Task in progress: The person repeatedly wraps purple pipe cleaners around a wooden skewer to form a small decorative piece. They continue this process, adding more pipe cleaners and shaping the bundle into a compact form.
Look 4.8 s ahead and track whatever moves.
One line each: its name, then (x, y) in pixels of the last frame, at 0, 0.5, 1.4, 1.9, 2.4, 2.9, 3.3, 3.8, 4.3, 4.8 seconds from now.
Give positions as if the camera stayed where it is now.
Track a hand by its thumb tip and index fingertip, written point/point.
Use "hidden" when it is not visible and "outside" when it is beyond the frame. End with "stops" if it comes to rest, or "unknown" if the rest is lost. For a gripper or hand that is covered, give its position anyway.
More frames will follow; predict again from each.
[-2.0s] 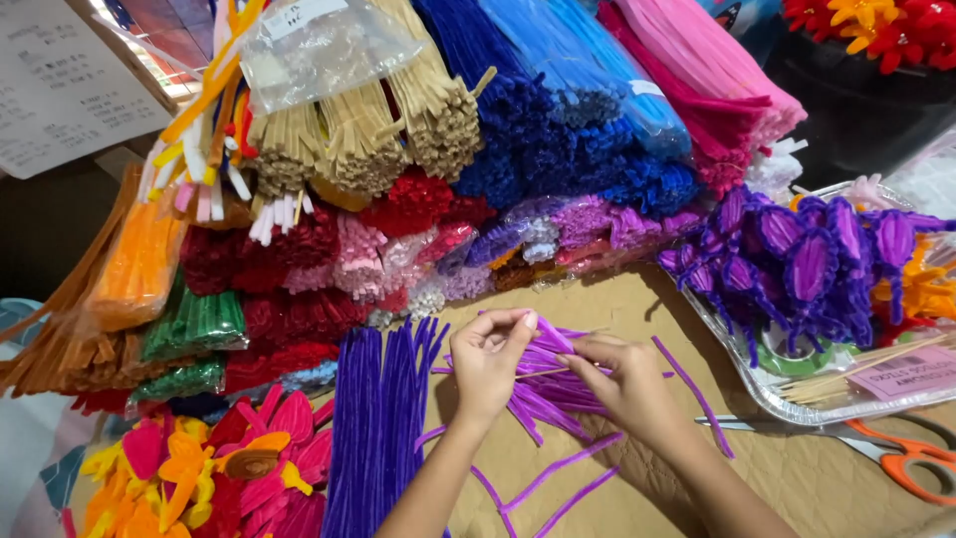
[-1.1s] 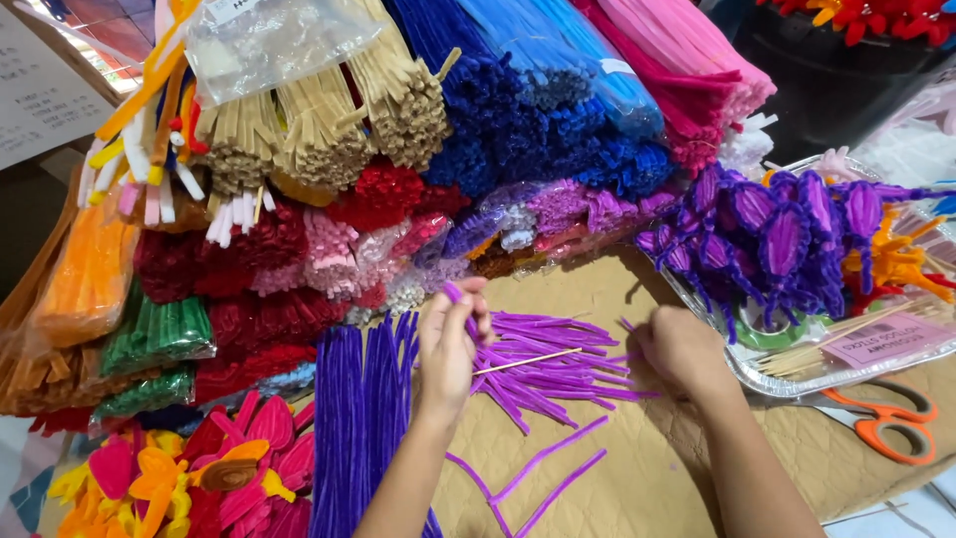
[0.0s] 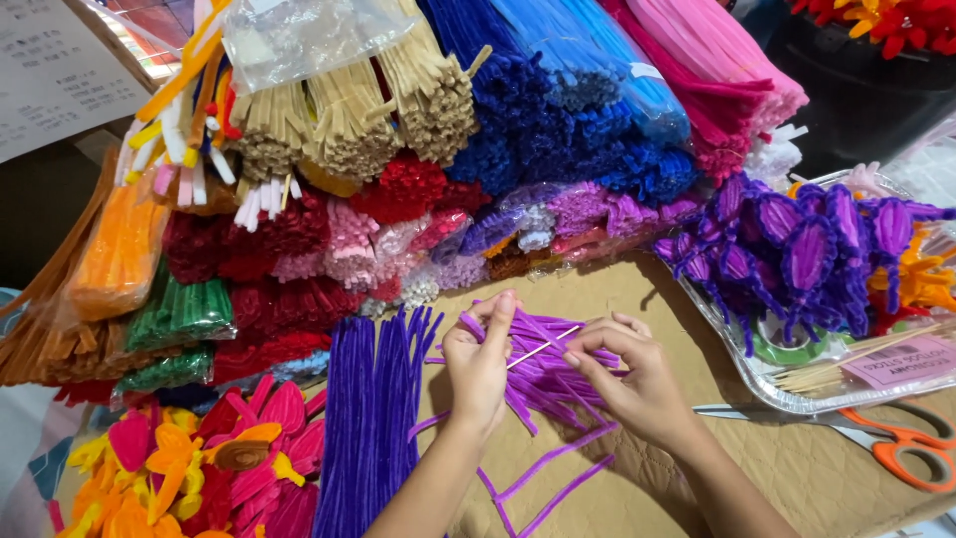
magenta pipe cleaner petal bundle: (475, 326) (442, 319) (426, 384) (398, 395) (447, 403) (444, 405) (407, 408) (422, 400) (466, 405) (416, 406)
short magenta pipe cleaner: (550, 344) (521, 335) (446, 342) (446, 367) (501, 360) (497, 365) (486, 356) (495, 353) (501, 388) (469, 389)
left hand: (507, 301)/(518, 304) (476, 286)/(482, 280) (471, 350)/(473, 341) (424, 354)/(429, 354) (480, 376)/(485, 363) (476, 374)/(474, 368) (422, 368)/(431, 355) (460, 360)/(458, 354) (514, 382)/(506, 370) (445, 362)/(449, 357)
right hand: (565, 358)/(567, 360) (566, 361)/(566, 369) (511, 360)/(506, 363) (526, 361)/(523, 354) (532, 364)/(525, 357) (553, 334)/(551, 335) (557, 329)/(552, 318) (553, 321)/(549, 306) (517, 388)/(524, 307) (496, 394)/(500, 367)

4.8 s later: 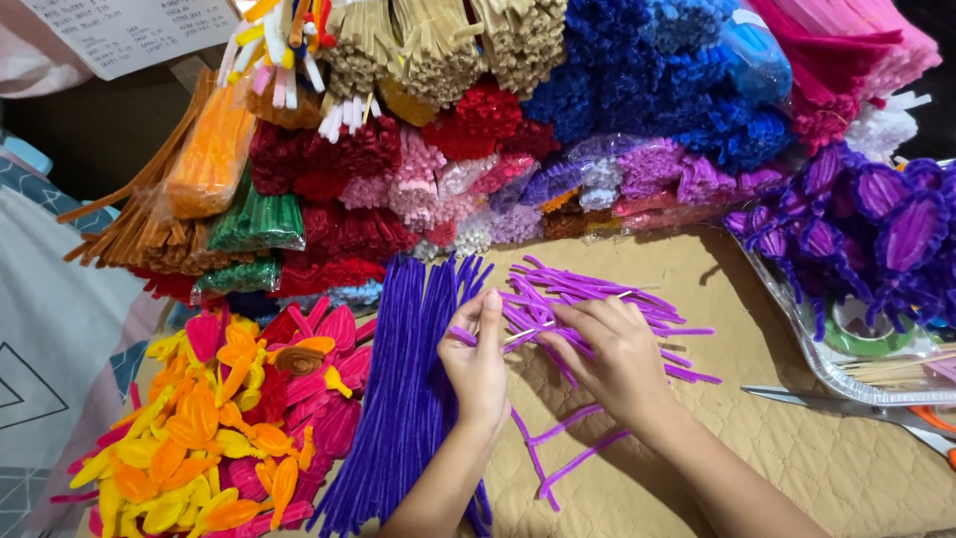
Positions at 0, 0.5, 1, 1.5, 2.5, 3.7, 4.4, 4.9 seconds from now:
magenta pipe cleaner petal bundle: (466, 336) (457, 332) (458, 329) (448, 312) (476, 330) (470, 327) (448, 326) (421, 317)
short magenta pipe cleaner: (526, 317) (516, 313) (514, 310) (448, 287) hidden hidden hidden hidden
short magenta pipe cleaner: (533, 454) (533, 454) (533, 454) (518, 443) (519, 333) (524, 327) (521, 327) (525, 298)
short magenta pipe cleaner: (571, 420) (571, 420) (571, 420) (576, 418) (562, 402) stops
left hand: (499, 297)/(502, 295) (488, 294)/(491, 294) (486, 291)/(484, 286) (447, 280)/(464, 258) (529, 306)/(521, 295) (515, 299)/(509, 288) (498, 291)/(492, 287) (449, 277)/(452, 268)
right hand: (546, 336)/(552, 310) (551, 332)/(552, 316) (551, 334)/(544, 325) (502, 432)/(534, 433) (531, 333)/(529, 326) (544, 334)/(534, 330) (545, 343)/(537, 345) (591, 298)/(584, 289)

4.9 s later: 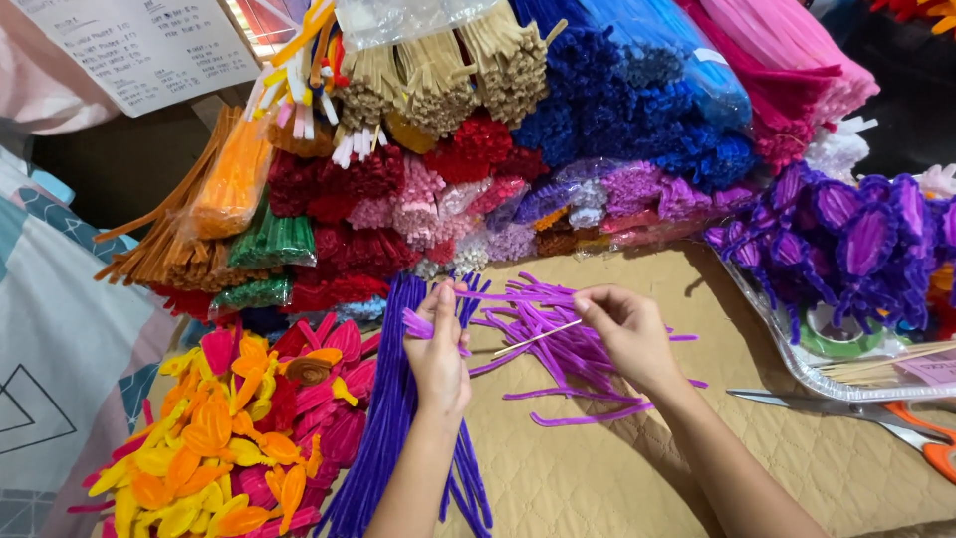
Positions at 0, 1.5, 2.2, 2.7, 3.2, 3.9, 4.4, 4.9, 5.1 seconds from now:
magenta pipe cleaner petal bundle: (423, 326) (460, 339) (494, 333) (529, 332) (493, 339) (515, 336) (531, 331) stops
short magenta pipe cleaner: (515, 297) (516, 316) (530, 320) hidden hidden hidden hidden hidden hidden
left hand: (449, 288)/(451, 281) (491, 307)/(491, 308) (539, 318)/(530, 314) (548, 328)/(539, 330) (479, 303)/(484, 262) (507, 311)/(514, 269) (537, 324)/(528, 322) (528, 316)/(516, 320) (536, 325)/(522, 326)
right hand: (581, 306)/(574, 298) (546, 335)/(544, 315) (547, 339)/(537, 327) (550, 333)/(544, 326) (535, 352)/(536, 363) (539, 346)/(533, 350) (550, 331)/(544, 335) (542, 339)/(539, 338) (538, 342)/(538, 340)

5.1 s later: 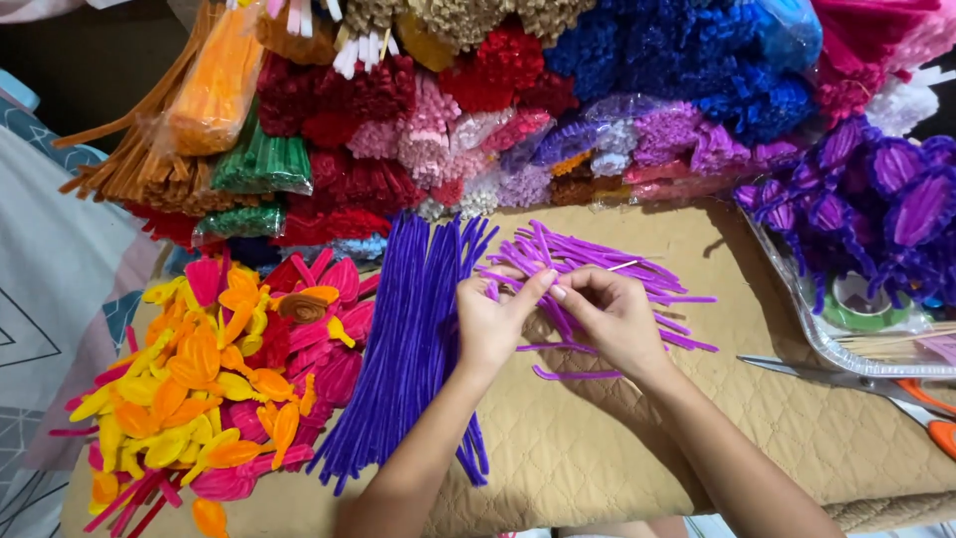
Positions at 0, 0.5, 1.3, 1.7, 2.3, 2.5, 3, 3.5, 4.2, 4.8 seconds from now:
magenta pipe cleaner petal bundle: (538, 282) (549, 271) (528, 290) (551, 261) (532, 276) (527, 274) (531, 272) (533, 271) (540, 290) (507, 357)
left hand: (550, 276)/(534, 277) (557, 274)/(553, 275) (496, 250)/(539, 223) (540, 273)/(547, 268) (544, 274)/(536, 273) (537, 269)/(529, 267) (547, 275)/(534, 266) (549, 265)/(541, 267) (458, 273)/(446, 227) (537, 376)/(530, 406)
right hand: (551, 294)/(551, 292) (566, 273)/(559, 275) (547, 298)/(544, 303) (576, 277)/(572, 278) (559, 292)/(555, 297) (559, 289)/(557, 294) (558, 287)/(555, 291) (557, 285)/(554, 286) (569, 292)/(570, 293) (537, 347)/(523, 334)

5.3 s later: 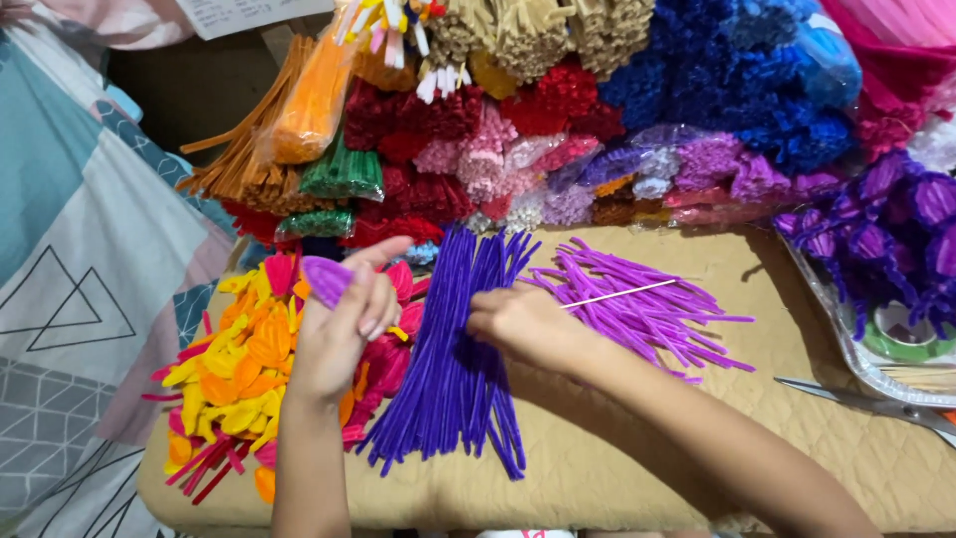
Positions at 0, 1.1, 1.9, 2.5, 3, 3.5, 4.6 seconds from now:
magenta pipe cleaner petal bundle: (329, 281) (499, 255) (534, 284) (560, 296) (479, 279) (471, 284) (532, 285)
long dark purple pipe cleaner: hidden (527, 252) (596, 331) (605, 351) (546, 286) (531, 279) (569, 294)
left hand: (367, 267)/(405, 240) (511, 232)/(529, 213) (558, 266)/(576, 252) (603, 277)/(621, 274) (490, 249)/(504, 235) (475, 253)/(486, 233) (569, 273)/(583, 258)
right hand: (476, 337)/(479, 333) (572, 293)/(564, 291) (622, 257)/(628, 236) (588, 289)/(601, 260) (557, 318)/(568, 276) (560, 308)/(564, 286) (572, 324)/(566, 318)

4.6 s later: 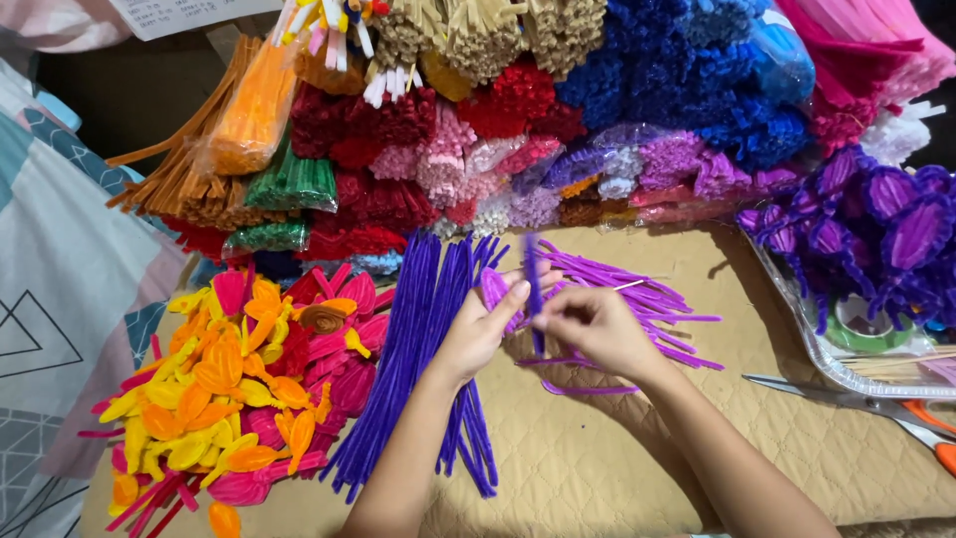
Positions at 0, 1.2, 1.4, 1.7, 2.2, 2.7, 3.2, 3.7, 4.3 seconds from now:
magenta pipe cleaner petal bundle: (497, 294) (494, 295) (528, 321) (505, 305) (519, 314) (537, 330) (540, 338) (540, 347) (531, 343)
long dark purple pipe cleaner: (535, 302) (528, 312) (559, 355) (634, 430) (604, 422) (556, 411) (541, 415) (575, 314) (547, 338)
left hand: (534, 281)/(548, 264) (530, 288)/(540, 286) (569, 332)/(590, 334) (535, 317)/(558, 302) (550, 327)/(572, 331) (559, 342)/(558, 358) (556, 332)/(562, 345) (549, 347)/(557, 359) (522, 346)/(520, 359)
right hand: (539, 333)/(534, 327) (561, 310)/(554, 299) (566, 294)/(562, 299) (565, 359)/(562, 372) (547, 344)/(543, 358) (549, 329)/(549, 328) (548, 330)/(544, 328) (641, 243)/(636, 243) (540, 354)/(533, 332)

